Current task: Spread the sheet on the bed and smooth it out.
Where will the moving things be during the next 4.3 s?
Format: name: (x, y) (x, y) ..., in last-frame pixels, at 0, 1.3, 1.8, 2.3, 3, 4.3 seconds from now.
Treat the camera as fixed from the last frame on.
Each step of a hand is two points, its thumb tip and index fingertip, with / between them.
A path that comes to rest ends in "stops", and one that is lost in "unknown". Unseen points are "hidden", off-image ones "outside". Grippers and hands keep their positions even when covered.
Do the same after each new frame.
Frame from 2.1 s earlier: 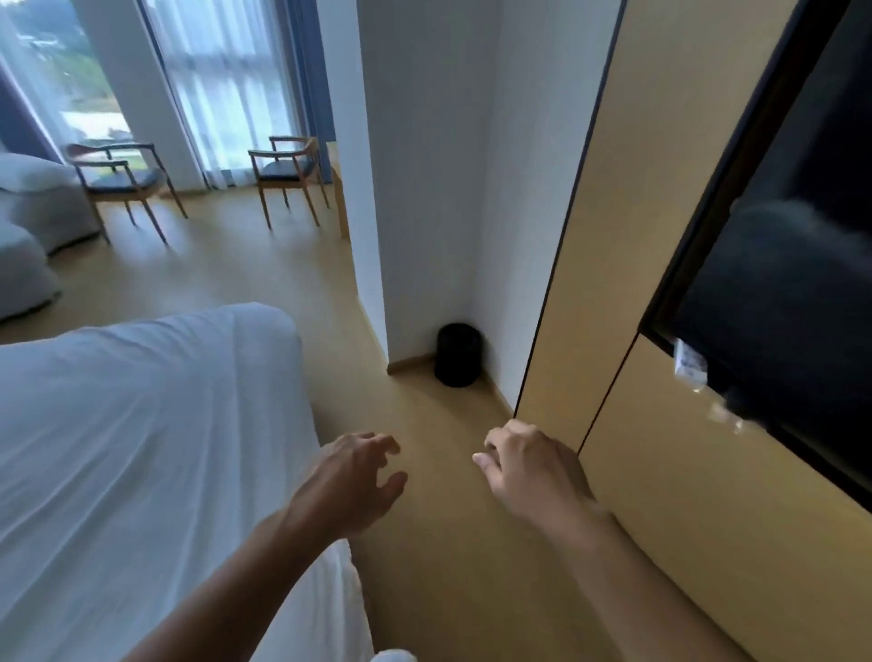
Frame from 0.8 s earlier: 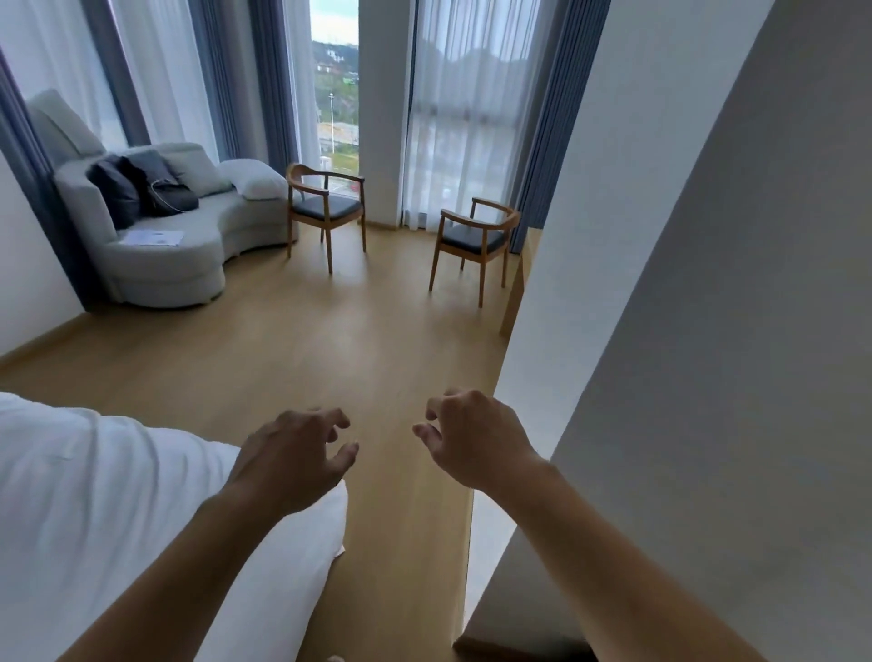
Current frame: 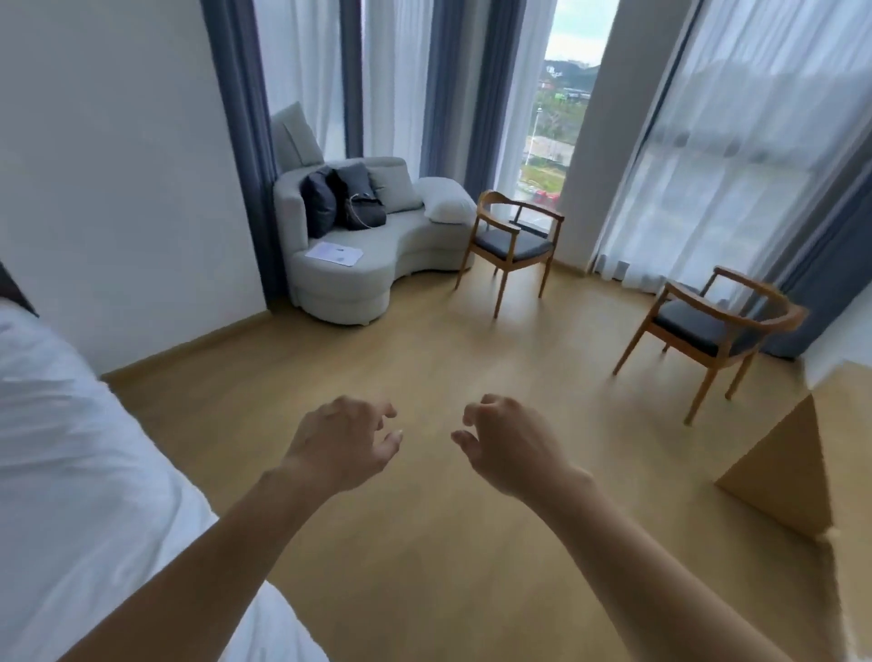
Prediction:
white duvet sheet: (61, 491) (61, 491) (61, 491) (61, 491) outside outside
left hand: (406, 428)/(398, 409) (56, 272)/(31, 278) outside outside outside outside/(20, 455)
right hand: (451, 428)/(465, 423) (88, 254)/(83, 254) outside outside (3, 278)/outside (6, 380)/(30, 384)

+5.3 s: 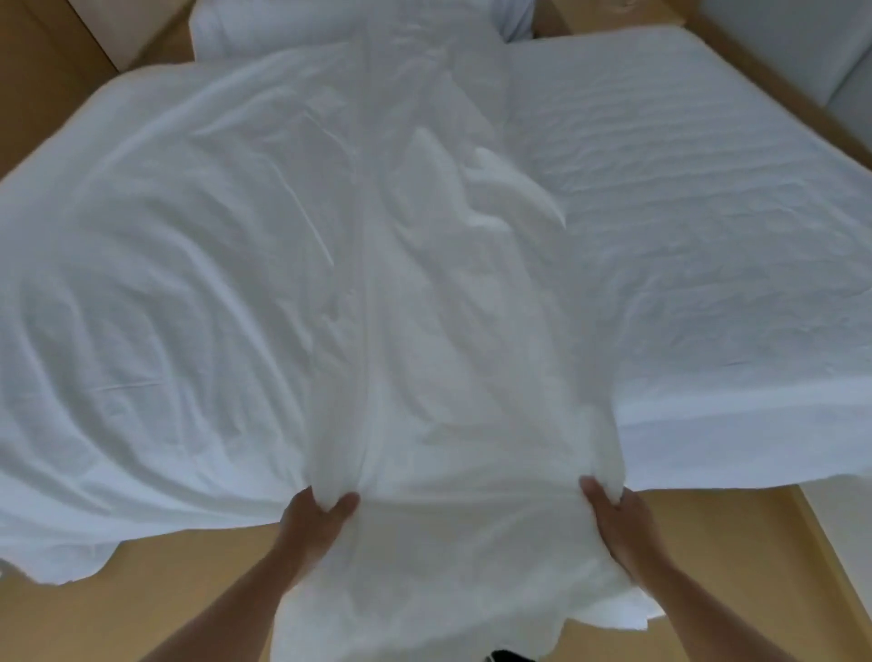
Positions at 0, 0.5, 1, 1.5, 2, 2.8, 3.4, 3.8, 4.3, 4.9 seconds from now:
white duvet sheet: (354, 293) (359, 316) (390, 243) (397, 181) (391, 134) (418, 104) (424, 100) (431, 98) (423, 96) (423, 140)
left hand: (357, 499)/(342, 499) (358, 529)/(342, 517) (471, 337)/(434, 292) (431, 142)/(408, 182) (409, 147)/(383, 163) (388, 55)/(366, 63) (395, 52)/(370, 61) (400, 48)/(368, 36) (428, 37)/(409, 9) (440, 103)/(411, 79)
right hand: (584, 475)/(592, 499) (545, 496)/(564, 496) (516, 280)/(549, 282) (494, 202)/(517, 225) (486, 92)/(493, 123) (471, 43)/(489, 60) (455, 36)/(487, 44) (441, 21)/(453, 5) (436, 53)/(449, 42) (448, 99)/(462, 69)

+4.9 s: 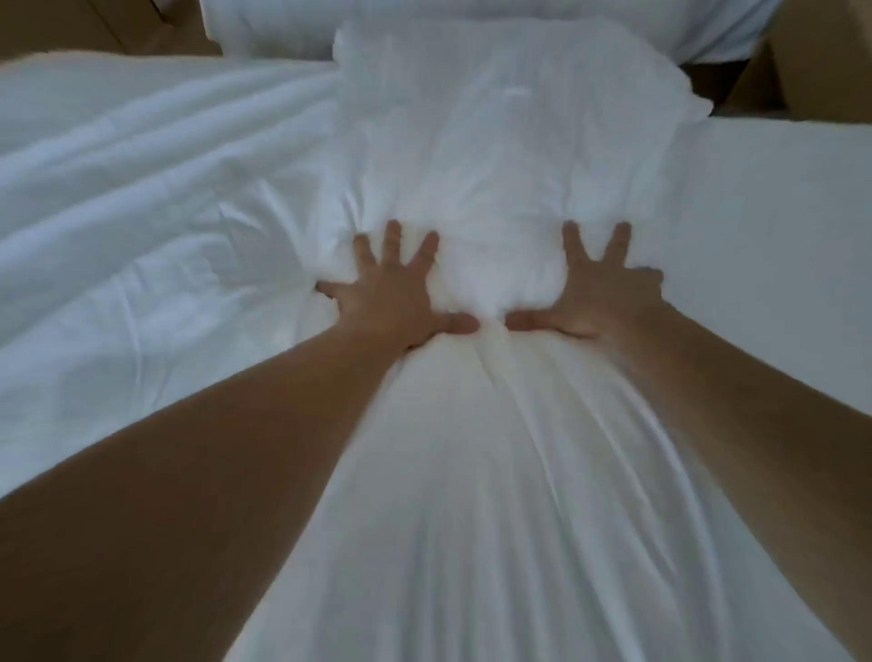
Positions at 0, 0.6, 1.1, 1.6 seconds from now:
white duvet sheet: (409, 423) outside hidden hidden
left hand: (480, 331)/(430, 233) outside unknown
right hand: (502, 331)/(574, 224) outside unknown

